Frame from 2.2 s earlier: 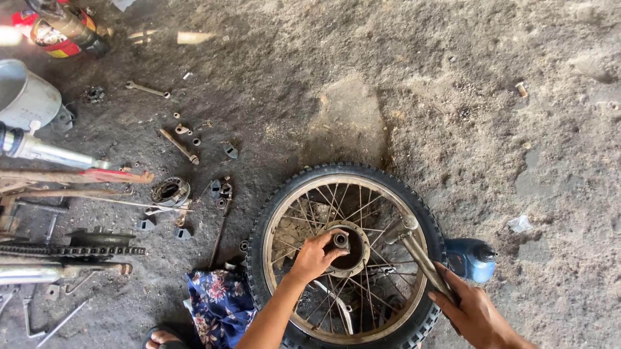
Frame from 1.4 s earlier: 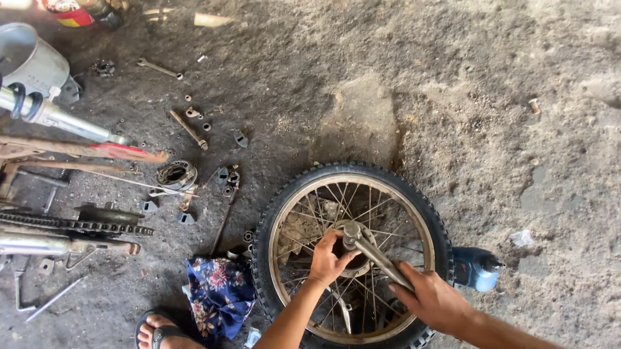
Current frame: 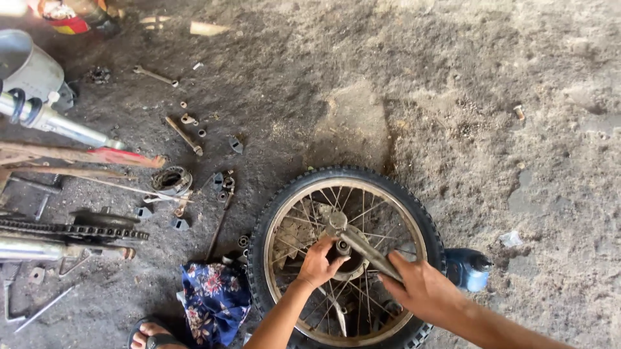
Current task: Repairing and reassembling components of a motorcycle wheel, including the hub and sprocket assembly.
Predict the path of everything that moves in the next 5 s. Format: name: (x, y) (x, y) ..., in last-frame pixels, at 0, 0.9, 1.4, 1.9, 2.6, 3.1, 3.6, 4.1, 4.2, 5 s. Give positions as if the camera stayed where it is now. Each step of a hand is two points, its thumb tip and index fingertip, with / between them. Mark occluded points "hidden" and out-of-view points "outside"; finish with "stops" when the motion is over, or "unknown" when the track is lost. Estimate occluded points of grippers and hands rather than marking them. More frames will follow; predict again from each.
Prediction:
metal hammer: (363, 248) (372, 241) (372, 231) (377, 237) (373, 250) (371, 250) (373, 254) (373, 246) (374, 236) (373, 248)
left hand: (350, 253)/(344, 240) (352, 257)/(346, 238) (355, 257)/(345, 233) (355, 260)/(344, 234) (352, 253)/(346, 235) (350, 251)/(344, 234) (353, 249)/(344, 225) (352, 250)/(344, 231) stops
right hand: (387, 277)/(388, 267) (395, 274)/(398, 263) (395, 268)/(398, 260) (393, 271)/(398, 266) (398, 279)/(399, 269) (395, 277)/(396, 266) (397, 281)/(395, 262) (396, 273)/(400, 265) (398, 267)/(403, 264) (400, 278)/(400, 263)

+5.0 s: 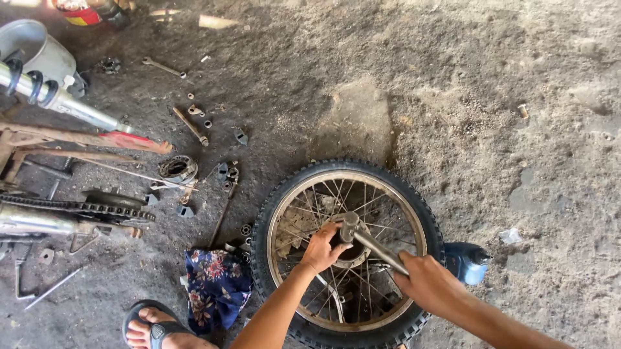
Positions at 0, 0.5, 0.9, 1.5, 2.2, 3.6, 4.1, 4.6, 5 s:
metal hammer: (373, 245) (370, 235) (371, 241) (374, 223) (371, 244) (377, 242) (375, 230) (373, 219) (376, 226)
right hand: (397, 275)/(399, 261) (395, 269)/(396, 258) (395, 269)/(400, 261) (391, 259)/(399, 253) (392, 274)/(396, 263) (397, 272)/(402, 267) (397, 263)/(403, 259) (393, 252)/(399, 250) (397, 258)/(401, 254)

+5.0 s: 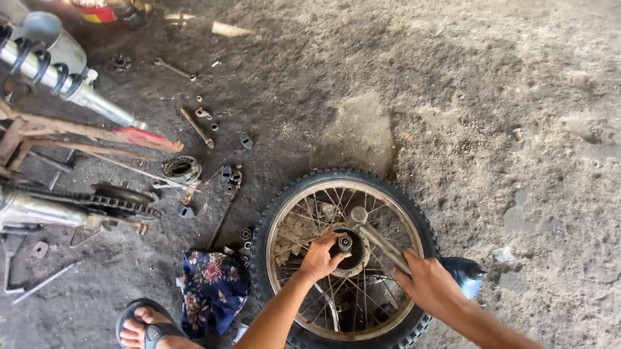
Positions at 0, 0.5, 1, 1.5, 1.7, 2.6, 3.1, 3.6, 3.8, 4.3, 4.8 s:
metal hammer: (379, 240) (373, 237) (378, 260) (371, 233) (377, 245) (430, 308) outside hidden hidden hidden hidden
steel socket driver: (344, 243) (346, 242) (345, 243) (346, 243) (346, 242) (333, 218) hidden hidden hidden hidden hidden
spoked motorcycle wheel with knobby tire: (345, 259) (345, 259) (345, 259) (345, 259) (345, 259) (345, 259) (351, 258) (357, 256) (347, 244) (299, 179) (291, 151)
dark axle rod: hidden hidden hidden hidden hidden hidden (353, 251) (342, 236) (316, 204) hidden hidden
short black cylindrical spacer: hidden hidden hidden hidden hidden hidden hidden hidden hidden (322, 197) (309, 177)
left hand: (349, 253)/(346, 236) (351, 252)/(347, 236) (350, 254)/(349, 237) (348, 254)/(348, 237) (351, 254)/(347, 235) (341, 230)/(342, 225) unknown
right hand: (399, 273)/(404, 270) (388, 265)/(394, 259) (401, 286)/(405, 275) (388, 267)/(394, 261) (395, 276)/(402, 273) unknown

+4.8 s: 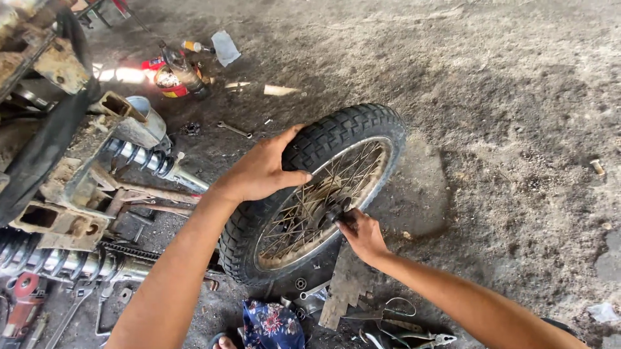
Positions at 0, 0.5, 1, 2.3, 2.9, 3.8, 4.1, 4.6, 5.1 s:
spoked motorcycle wheel with knobby tire: (312, 197) (317, 197) (326, 211) (406, 232) (399, 232) (331, 244) (333, 241) (328, 243) (376, 233)
dark axle rod: hidden hidden hidden (349, 237) (358, 244) (371, 253) (377, 255) (377, 251) (407, 248)
short black cylindrical spacer: (339, 215) (345, 217) (370, 213) hidden hidden hidden hidden hidden hidden
left hand: (308, 180)/(303, 127) (320, 177)/(310, 121) (350, 175)/(311, 127) (284, 169)/(278, 154) (306, 183)/(295, 158) (341, 198)/(348, 136) (341, 202)/(350, 144) (341, 197)/(348, 144) (424, 216)/(414, 198)
right hand: (340, 223)/(344, 220) (342, 219)/(345, 224) (372, 198)/(367, 200) (418, 196)/(445, 161) (401, 214)/(423, 169) (380, 258)/(381, 262) (387, 262)/(392, 268) (394, 260)/(399, 259) (442, 238)/(443, 232)

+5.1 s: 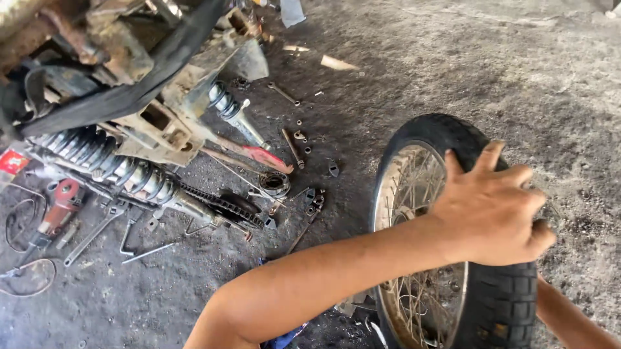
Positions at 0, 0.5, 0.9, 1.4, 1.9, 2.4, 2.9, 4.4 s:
spoked motorcycle wheel with knobby tire: (451, 238) (444, 241) (446, 255) (416, 231) (440, 244) (449, 233) (447, 244) (408, 246)
dark axle rod: (459, 258) (487, 263) (507, 266) (474, 310) hidden hidden hidden hidden
left hand: (544, 238)/(524, 214) (551, 237)/(533, 211) (513, 246)/(510, 224) (451, 218)/(459, 130) (518, 205)/(483, 151) (492, 167)/(428, 144) (411, 196)/(404, 184) outside
right hand: (495, 257)/(498, 251) (517, 260)/(519, 257) (516, 275)/(520, 272) (487, 324)/(491, 329) (476, 304)/(483, 306) (468, 313)/(468, 311) (486, 279)/(487, 276) (482, 309)/(489, 301)

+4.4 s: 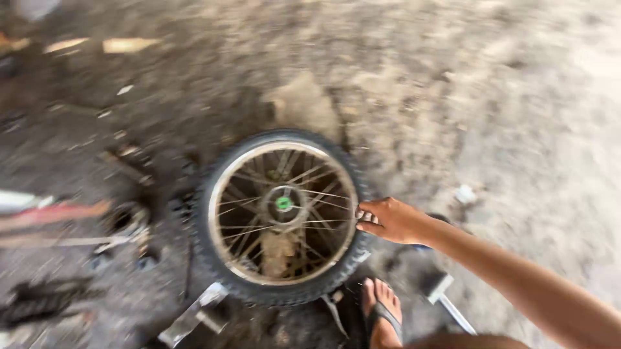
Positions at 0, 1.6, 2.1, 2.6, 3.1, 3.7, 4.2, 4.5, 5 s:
spoked motorcycle wheel with knobby tire: (282, 215) (300, 226) stops
left hand: (359, 300)/(372, 288) outside outside outside outside (110, 328)/(118, 312) (98, 338)/(93, 322) (88, 342)/(76, 329) (103, 333)/(92, 320)

